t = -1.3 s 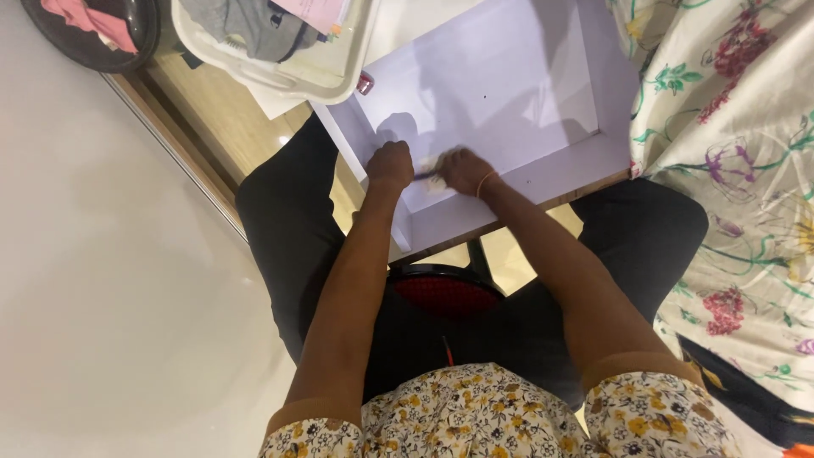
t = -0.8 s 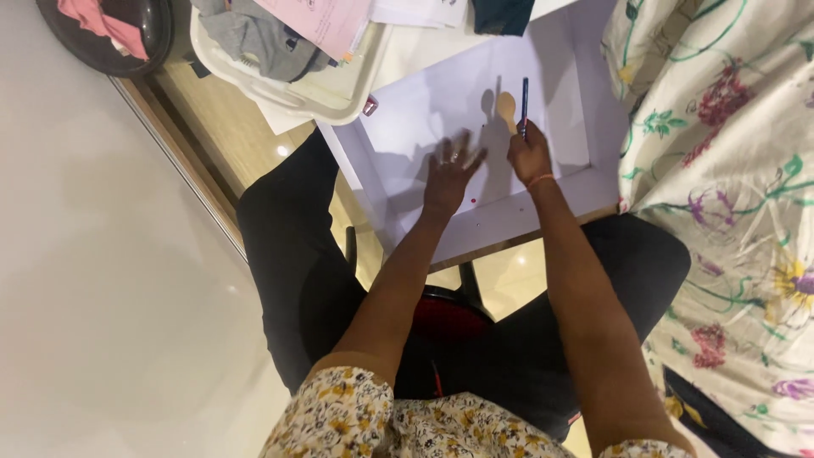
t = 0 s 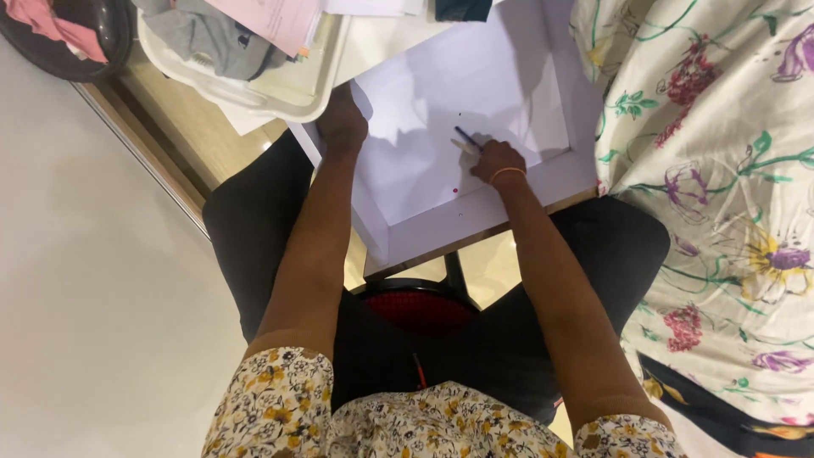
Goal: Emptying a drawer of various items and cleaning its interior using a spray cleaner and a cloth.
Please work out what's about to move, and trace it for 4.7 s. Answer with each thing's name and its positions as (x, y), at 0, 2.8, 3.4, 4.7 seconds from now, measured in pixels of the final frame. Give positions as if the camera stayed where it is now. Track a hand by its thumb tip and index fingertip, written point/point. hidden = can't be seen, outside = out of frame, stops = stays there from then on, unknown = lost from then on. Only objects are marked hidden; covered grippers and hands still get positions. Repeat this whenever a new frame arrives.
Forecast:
blue spray cleaner bottle: hidden outside (602, 324) (590, 291)
left hand: (352, 105)/(339, 68) (430, 200)/(436, 176) (419, 214)/(411, 198) unknown
right hand: (472, 170)/(483, 151) outside (622, 276)/(626, 260) (611, 269)/(607, 253)

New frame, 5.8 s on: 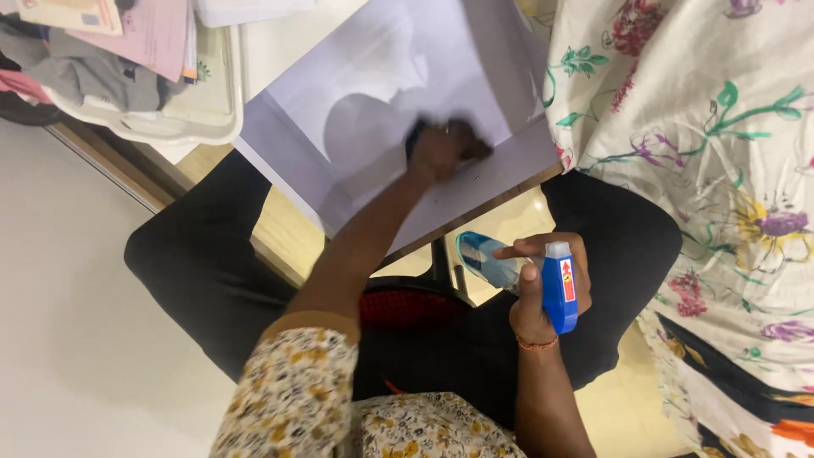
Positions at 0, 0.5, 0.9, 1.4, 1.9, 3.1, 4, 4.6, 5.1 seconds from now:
blue spray cleaner bottle: (524, 272) (521, 267) (520, 274) (505, 281) (504, 272) (509, 267) (512, 281) (513, 291) (509, 278)
dark teal cloth: (445, 140) (464, 34) (345, 177) (377, 141) (275, 98) (395, 143) (349, 136) (387, 149) (374, 191)
left hand: (442, 148)/(437, 143) (465, 45)/(469, 26) (387, 192)/(383, 186) (379, 171)/(394, 147) (309, 99)/(295, 65) (404, 149)/(404, 145) (366, 155)/(363, 139) (379, 187)/(379, 171) (383, 188)/(379, 187)
right hand: (533, 263)/(523, 243) (528, 262)/(519, 244) (522, 269)/(516, 251) (511, 272)/(505, 252) (511, 259)/(506, 243) (504, 251)/(502, 241) (510, 258)/(508, 245) (509, 270)/(507, 257) (502, 256)/(501, 244)

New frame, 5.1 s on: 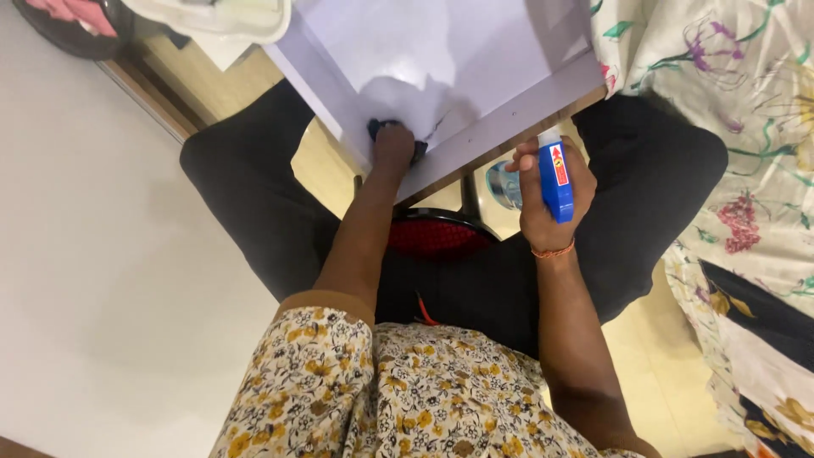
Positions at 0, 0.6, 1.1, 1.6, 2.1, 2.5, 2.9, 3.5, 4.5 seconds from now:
blue spray cleaner bottle: (530, 181) (533, 191) (531, 189) (547, 187) (547, 174) (554, 177) (546, 184) (535, 193) (553, 171)
dark teal cloth: (397, 137) (408, 180) (342, 181) (429, 24) (429, 24) (429, 24) (429, 24) (429, 24) (434, 148)
left hand: (406, 136)/(402, 136) (417, 153)/(400, 145) (350, 174)/(347, 166) (409, 71)/(409, 39) (408, 161)/(404, 152) (403, 161)/(401, 158) (411, 172)/(405, 167) (324, 170)/(326, 151) (431, 144)/(428, 147)
right hand: (524, 154)/(524, 147) (527, 155)/(528, 149) (525, 162)/(525, 155) (542, 161)/(541, 151) (535, 153)/(537, 145) (533, 155)/(535, 146) (530, 160)/(534, 151) (521, 161)/(522, 157) (543, 140)/(540, 140)

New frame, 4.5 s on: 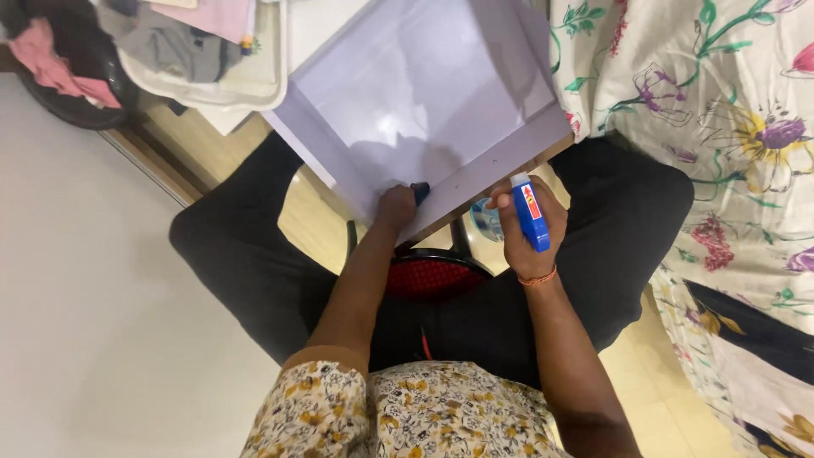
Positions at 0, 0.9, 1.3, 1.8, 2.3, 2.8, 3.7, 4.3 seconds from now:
blue spray cleaner bottle: (513, 216) (489, 192) (496, 178) (498, 159) (502, 171) (520, 186) (515, 175) (494, 190)
dark teal cloth: (416, 193) (352, 101) outside (335, 104) (418, 132) outside (396, 191) (371, 148)
left hand: (414, 189)/(412, 191) (354, 121)/(345, 77) (411, 3)/outside (346, 127)/(344, 126) (395, 118)/(402, 118) outside (392, 195)/(389, 185) (367, 177)/(363, 131)
right hand: (500, 190)/(498, 190) (472, 171)/(472, 168) (470, 160)/(474, 153) (473, 145)/(476, 142) (481, 164)/(491, 151) (497, 168)/(509, 144) (493, 162)/(496, 154) (479, 161)/(476, 157)

